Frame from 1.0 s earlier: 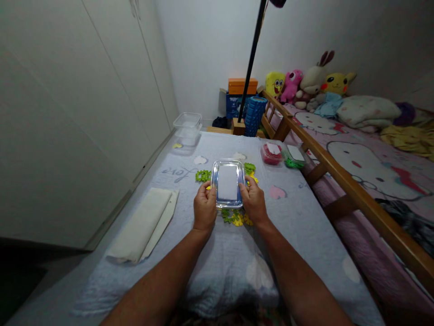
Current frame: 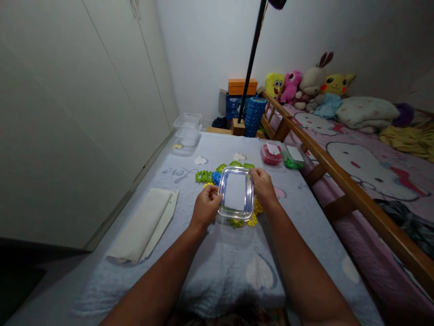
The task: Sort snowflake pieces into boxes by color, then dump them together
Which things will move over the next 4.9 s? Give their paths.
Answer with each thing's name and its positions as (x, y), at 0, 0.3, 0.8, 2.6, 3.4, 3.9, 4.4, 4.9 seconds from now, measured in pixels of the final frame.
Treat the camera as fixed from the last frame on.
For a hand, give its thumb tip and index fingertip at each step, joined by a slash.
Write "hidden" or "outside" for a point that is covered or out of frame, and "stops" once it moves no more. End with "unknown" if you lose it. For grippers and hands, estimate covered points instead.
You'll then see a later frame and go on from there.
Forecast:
clear plastic box with labelled lid: (236, 193) (229, 198) (227, 199) (179, 154) stops
clear plastic box for red pieces: (271, 157) (271, 157) (271, 157) (271, 157) (271, 157) (271, 154) (268, 167) (271, 183)
clear lid with torn white label: (273, 149) (273, 149) (273, 149) (273, 149) (273, 149) (272, 148) (270, 160) (272, 176)
red snowflake pieces: (271, 158) (271, 158) (271, 158) (271, 158) (271, 158) (269, 155) (266, 169) (271, 184)
pile of blue, yellow and lime snowflake pieces: (231, 194) (231, 194) (231, 194) (231, 194) (231, 194) (236, 191) (238, 192) (241, 195)
left hand: (222, 192)/(220, 191) (220, 172)/(218, 179) (218, 174)/(215, 180) (170, 159)/(162, 158) (194, 166)/(188, 162) (220, 182)/(215, 173) (225, 187)/(221, 174) (237, 196)/(235, 179)
right hand: (250, 166)/(250, 174) (244, 172)/(243, 176) (241, 173)/(241, 177) unknown

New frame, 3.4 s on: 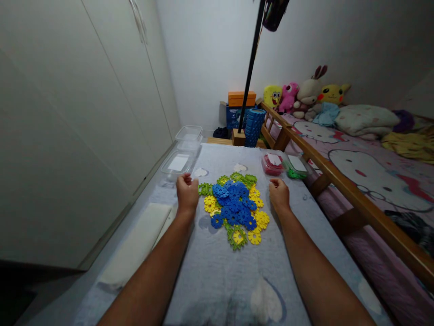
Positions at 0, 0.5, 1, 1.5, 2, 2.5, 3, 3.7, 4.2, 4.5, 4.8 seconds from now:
clear plastic box for red pieces: (273, 165) (272, 166) (270, 180) (273, 197) (273, 196) (276, 207) (275, 210) (267, 218) (259, 220) stops
clear lid with torn white label: (274, 158) (273, 159) (271, 173) (275, 190) (274, 189) (276, 201) (274, 204) (267, 211) (259, 214) stops
red snowflake pieces: (272, 167) (270, 167) (267, 182) (273, 197) (273, 197) (276, 208) (274, 212) (266, 218) (258, 221) stops
pile of blue, yellow and lime snowflake pieces: (235, 206) (237, 206) (240, 208) (243, 211) (241, 215) stops
left hand: (194, 179)/(188, 175) (221, 195)/(216, 185) (226, 201)/(221, 187) (239, 210)/(237, 191) (255, 197)/(252, 188) (258, 184)/(256, 179) (255, 183)/(255, 179) (253, 183)/(254, 182) (245, 187)/(247, 188) stops
right hand: (271, 185)/(268, 180) (271, 172)/(268, 169) (268, 186)/(267, 185) (279, 180)/(280, 180) (274, 179)/(276, 177) (273, 176)/(278, 179) (273, 180)/(274, 182) (274, 181)/(276, 188) (268, 183)/(268, 192) (262, 190)/(265, 190) (266, 187)/(265, 188)

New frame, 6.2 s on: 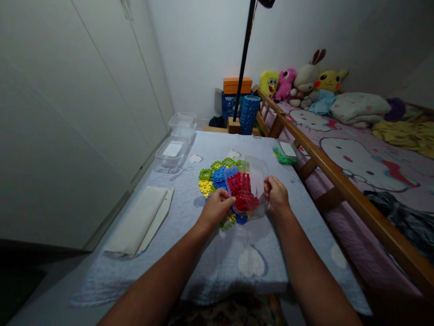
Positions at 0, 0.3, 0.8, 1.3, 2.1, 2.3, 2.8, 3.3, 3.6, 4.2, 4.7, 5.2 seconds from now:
clear plastic box for red pieces: (241, 194) (235, 188) (210, 180) (205, 172) (231, 167) (227, 163) (215, 152) (210, 156) (222, 178) (231, 185) (232, 187) (234, 194)
clear lid with torn white label: (256, 184) (256, 181) (251, 185) (235, 185) (258, 181) (261, 180) (265, 175) (265, 168) (244, 177) (233, 183) (232, 184) (234, 191)
red snowflake pieces: (242, 192) (236, 188) (207, 177) (201, 172) (232, 169) (231, 169) (221, 176) stops
left hand: (235, 198)/(229, 199) (227, 191)/(222, 192) (193, 179)/(193, 176) (193, 172)/(194, 169) (228, 168)/(232, 163) (224, 167)/(228, 165) (210, 160)/(215, 159) (197, 164)/(195, 159) (212, 179)/(210, 178) (223, 187)/(218, 184) (221, 187)/(216, 186) (222, 191)/(217, 192)
right hand: (267, 176)/(266, 182) (269, 183)/(268, 179) (263, 184)/(261, 178) (247, 183)/(245, 177) (271, 181)/(270, 174) (273, 179)/(272, 173) (278, 175)/(278, 171) (281, 173)/(280, 169) (260, 176)/(257, 172) (247, 183)/(246, 178) (246, 180)/(246, 176) (250, 178)/(251, 178)

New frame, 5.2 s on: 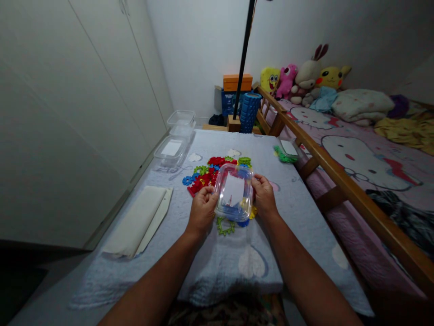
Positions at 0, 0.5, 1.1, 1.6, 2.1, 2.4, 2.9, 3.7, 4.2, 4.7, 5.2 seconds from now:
clear plastic box for red pieces: (234, 194) (235, 207) (232, 210) (231, 211) (233, 204) (231, 182) (202, 162) (167, 148) (168, 144) stops
clear lid with torn white label: (234, 191) (235, 202) (232, 205) (232, 206) (233, 200) (232, 178) (202, 159) (166, 140) (167, 137) stops
red snowflake pieces: (216, 177) (216, 177) (216, 177) (216, 177) (216, 177) (216, 177) (216, 177) (216, 177) (216, 177) (220, 173) (224, 173)
left hand: (222, 191)/(217, 192) (222, 185)/(218, 184) (225, 177)/(222, 182) (226, 178)/(220, 183) (223, 175)/(217, 180) (220, 196)/(211, 196) (181, 174)/(177, 176) (150, 148)/(146, 150) (154, 150)/(150, 152) (212, 179)/(205, 172) (220, 181)/(215, 171)
right hand: (251, 177)/(251, 177) (247, 177)/(248, 179) (245, 181)/(247, 184) (245, 183)/(248, 187) (245, 188)/(250, 187) (246, 172)/(252, 171) (240, 167)/(244, 164) (259, 174)/(262, 171) (259, 175)/(262, 171) (268, 171)/(268, 166) (283, 157)/(282, 153)

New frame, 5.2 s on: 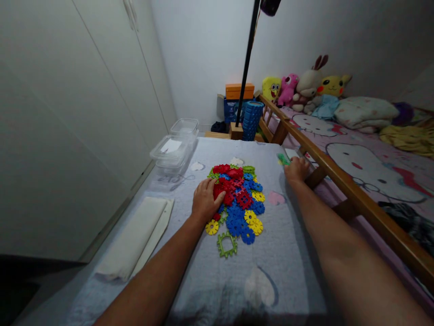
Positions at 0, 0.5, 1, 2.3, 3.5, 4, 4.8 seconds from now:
clear plastic box for green pieces: (290, 160) (287, 169) (277, 190) (277, 200) (280, 207) (279, 209) (217, 186)
clear lid with white label: (292, 155) (288, 162) (277, 184) (279, 194) (287, 190) (294, 189) (267, 195)
green snowflake pieces: (283, 160) (280, 170) (270, 194) (272, 205) (276, 209) (276, 210) (212, 184)
pile of blue, yellow and lime snowflake pieces: (237, 215) (238, 214) (239, 219) (245, 229) stops
left hand: (223, 191)/(218, 181) (224, 193)/(219, 182) (231, 206)/(225, 187) (271, 212)/(262, 191) (272, 200)/(266, 197) (266, 211)/(262, 200) (201, 186)/(201, 174)
right hand: (288, 166)/(287, 162) (283, 176)/(281, 175) (271, 205)/(271, 203) (291, 175)/(289, 175) (301, 186)/(305, 183) (302, 191)/(304, 185) (276, 192)/(277, 187)

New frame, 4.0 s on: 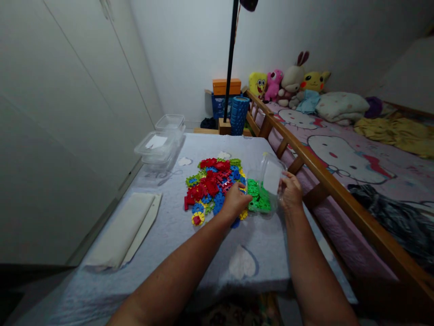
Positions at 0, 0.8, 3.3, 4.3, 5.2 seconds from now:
clear plastic box for green pieces: (258, 194) (200, 175) (226, 186) (222, 185) (220, 184)
clear lid with white label: (273, 177) (249, 183) (227, 183) (222, 182) (219, 181)
green snowflake pieces: (257, 196) (197, 175) stops
left hand: (250, 199)/(246, 189) (186, 178)/(187, 167) (217, 192)/(212, 185) (209, 190)/(206, 184) (207, 191)/(205, 183)
right hand: (280, 178)/(283, 173) (258, 180)/(259, 176) (239, 182)/(240, 173) (234, 185)/(235, 183) (229, 189)/(232, 181)

